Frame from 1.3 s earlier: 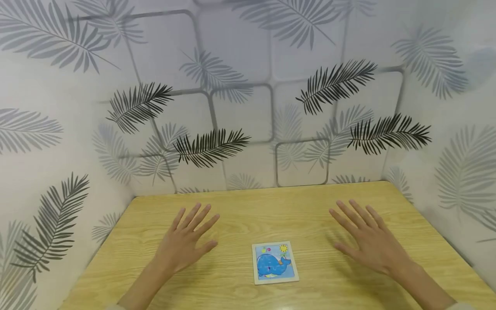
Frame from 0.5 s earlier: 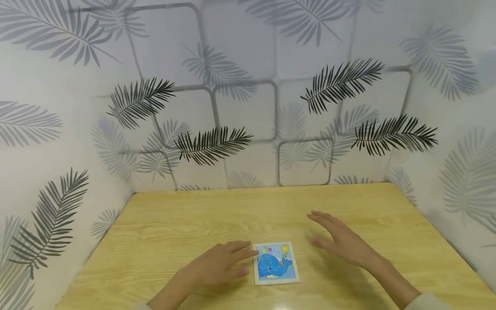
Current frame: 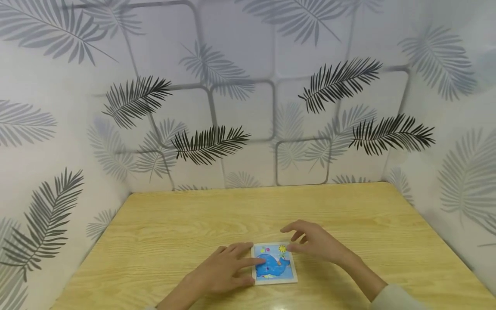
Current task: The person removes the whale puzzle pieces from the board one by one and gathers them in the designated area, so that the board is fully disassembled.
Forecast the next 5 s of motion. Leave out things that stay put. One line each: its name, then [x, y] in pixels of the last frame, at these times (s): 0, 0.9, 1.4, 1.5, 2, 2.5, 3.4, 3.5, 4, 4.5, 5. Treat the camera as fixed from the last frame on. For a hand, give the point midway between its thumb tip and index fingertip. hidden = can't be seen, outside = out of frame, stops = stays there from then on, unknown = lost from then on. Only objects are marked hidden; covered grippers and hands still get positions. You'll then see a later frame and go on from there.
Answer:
light blue corner puzzle piece: [259, 251] [259, 251] [259, 251] [259, 251] [259, 251] [260, 250] [260, 251] [259, 250] [261, 248] [281, 241] [302, 237]
right hand: [283, 232] [261, 242] [260, 243] [260, 243] [260, 240] [259, 243] [259, 243] [259, 244] [262, 240] [281, 232] [301, 229]

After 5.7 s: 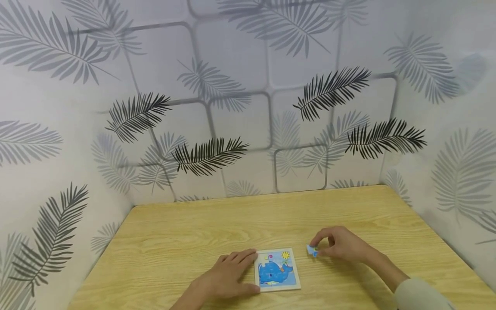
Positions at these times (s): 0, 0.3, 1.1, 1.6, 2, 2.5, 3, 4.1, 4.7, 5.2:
right hand: [311, 243] [314, 245] [307, 236] [293, 237] [283, 245] [275, 248] [273, 253] stops

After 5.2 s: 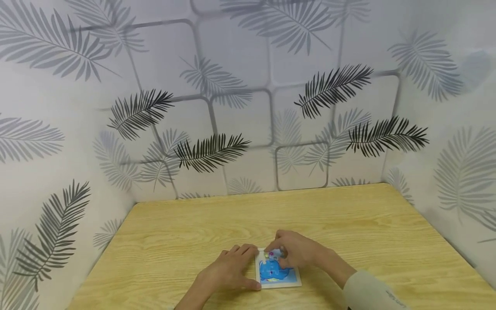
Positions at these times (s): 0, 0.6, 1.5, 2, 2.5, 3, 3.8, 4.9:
puzzle piece with pink spot: [274, 254] [299, 244] [335, 246] [338, 248] stops
right hand: [272, 248] [298, 237] [330, 239] [333, 242] [327, 232] [313, 231] [288, 241] [281, 251]

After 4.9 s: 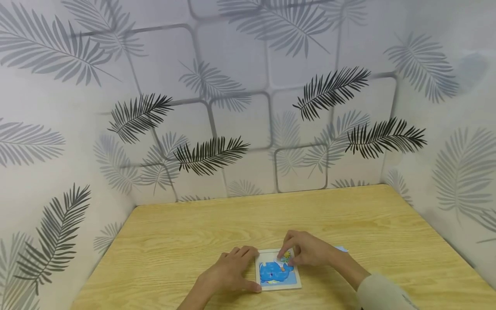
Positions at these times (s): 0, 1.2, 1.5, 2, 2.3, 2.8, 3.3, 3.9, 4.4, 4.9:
puzzle piece with yellow sun: [287, 256] [311, 247] [324, 246] [346, 246] [355, 247] [362, 250] stops
right hand: [282, 253] [307, 239] [319, 236] [339, 236] [347, 239] [353, 242] [345, 236] [322, 233] [303, 237] [279, 248]

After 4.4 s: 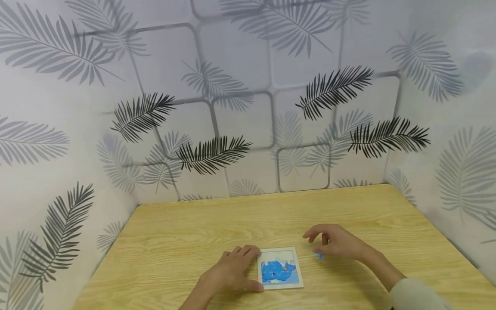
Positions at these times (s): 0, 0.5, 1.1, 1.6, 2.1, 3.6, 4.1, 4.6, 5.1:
blue whale head puzzle piece: [267, 268] [267, 268] [267, 268] [268, 267] [268, 267] [269, 264] [293, 253] [316, 251] [324, 268]
right hand: [305, 236] [281, 248] [267, 257] [268, 258] [266, 257] [266, 255] [290, 246] [312, 244] [319, 259]

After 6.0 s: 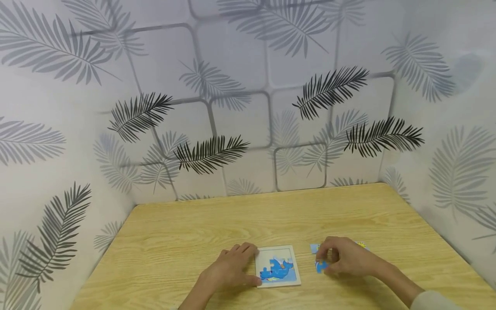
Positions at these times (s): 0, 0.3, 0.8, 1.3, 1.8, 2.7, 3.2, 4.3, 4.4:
blue whale body puzzle piece: [277, 264] [277, 264] [277, 264] [277, 264] [277, 264] [276, 263] [276, 260] [314, 250] [317, 250]
right hand: [316, 255] [311, 247] [298, 244] [283, 248] [275, 253] [272, 257] [275, 251] [312, 242] [316, 241]

